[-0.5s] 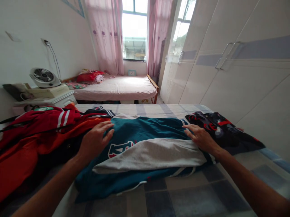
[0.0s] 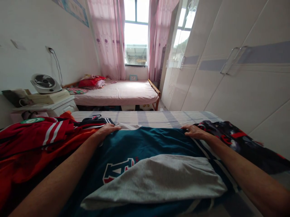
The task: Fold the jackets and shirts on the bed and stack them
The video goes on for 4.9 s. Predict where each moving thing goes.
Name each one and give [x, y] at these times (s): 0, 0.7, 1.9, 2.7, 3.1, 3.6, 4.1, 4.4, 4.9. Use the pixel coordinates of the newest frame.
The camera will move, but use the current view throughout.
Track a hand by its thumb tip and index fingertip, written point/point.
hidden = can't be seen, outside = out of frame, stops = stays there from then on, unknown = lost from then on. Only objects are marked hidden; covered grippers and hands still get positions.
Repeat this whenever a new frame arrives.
teal jacket with grey sleeves: [150, 169] [151, 179] [150, 182] [136, 192] [150, 192] [157, 186] [153, 183] [147, 180] [147, 177]
left hand: [123, 129]/[118, 132] [111, 172]/[119, 160] [118, 167]/[117, 171] [114, 159]/[117, 163] [113, 161]/[121, 153] [120, 154]/[122, 156] [127, 162]/[131, 160] [119, 146]/[116, 144] [114, 146]/[111, 146]
right hand: [187, 133]/[180, 131] [200, 144]/[195, 142] [130, 128]/[131, 129] [152, 106]/[152, 102] [207, 125]/[209, 121] [221, 148]/[213, 138] [212, 153]/[204, 150] [191, 137]/[188, 133] [187, 137]/[187, 138]

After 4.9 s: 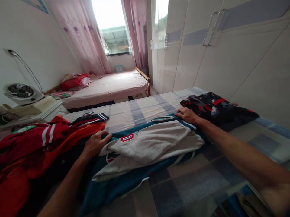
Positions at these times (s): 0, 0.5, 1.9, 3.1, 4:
teal jacket with grey sleeves: [145, 151] [145, 145] [151, 142] [152, 143] [154, 142]
left hand: [111, 135]/[109, 135] [109, 132]/[106, 134] [87, 149]/[90, 141] [79, 162]/[77, 161] [95, 161]/[99, 162]
right hand: [175, 113]/[176, 114] [177, 110]/[178, 111] [166, 120]/[167, 113] stops

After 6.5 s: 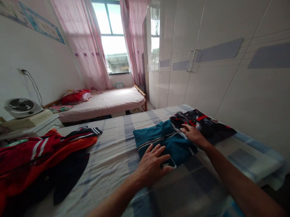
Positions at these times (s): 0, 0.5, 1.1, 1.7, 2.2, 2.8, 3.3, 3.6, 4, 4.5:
teal jacket with grey sleeves: [164, 145] [163, 148] [141, 154] [136, 164] [135, 157] [128, 154] [131, 154] [128, 155] [136, 160] [135, 160]
left hand: [169, 165]/[169, 152] [143, 132]/[141, 131] [113, 158]/[110, 158] [146, 173]/[153, 159] [146, 170]/[151, 156] [145, 168]/[150, 159] [145, 166]/[148, 158] [145, 166]/[150, 157] [145, 164]/[151, 156] [123, 192]/[137, 172]
right hand: [182, 129]/[182, 125] [181, 141]/[183, 133] [155, 123]/[151, 117] [146, 129]/[146, 129] [146, 131]/[147, 132] [118, 132]/[119, 131] [122, 132]/[125, 131] [129, 128]/[127, 125] [136, 135]/[137, 130] [152, 136]/[153, 126]

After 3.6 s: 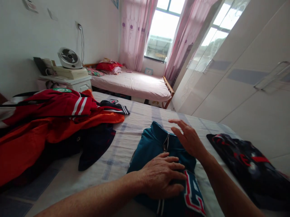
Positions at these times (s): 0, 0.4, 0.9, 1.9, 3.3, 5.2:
teal jacket with grey sleeves: [164, 163] [165, 170] [170, 173] [187, 176] [270, 173] outside
red, black and white jacket: [57, 104] [57, 104] [57, 104] [57, 104] hidden [45, 103]
left hand: [185, 191]/[190, 181] [184, 187]/[192, 180] [146, 203]/[172, 193] [159, 190]/[178, 177] [143, 151]/[144, 147] [17, 89]/[13, 87]
right hand: [171, 129]/[167, 123] [167, 137]/[167, 131] [197, 154]/[197, 140] [198, 205]/[187, 180] outside [188, 156]/[183, 150]

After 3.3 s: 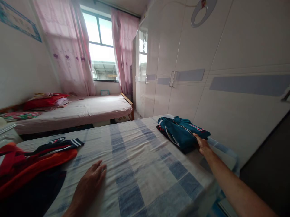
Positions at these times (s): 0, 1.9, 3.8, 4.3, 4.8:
red, black and white jacket: hidden outside [98, 175] [104, 169] [108, 164]
left hand: [103, 171]/[106, 167] outside outside unknown
right hand: [193, 134]/[194, 135] [144, 150]/[142, 148] [173, 151]/[171, 143] unknown

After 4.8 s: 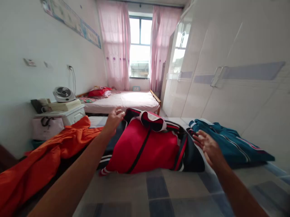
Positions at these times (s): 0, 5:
left hand: [125, 112]/[122, 107] [113, 152]/[111, 151]
right hand: [200, 135]/[198, 131] [200, 155]/[197, 150]

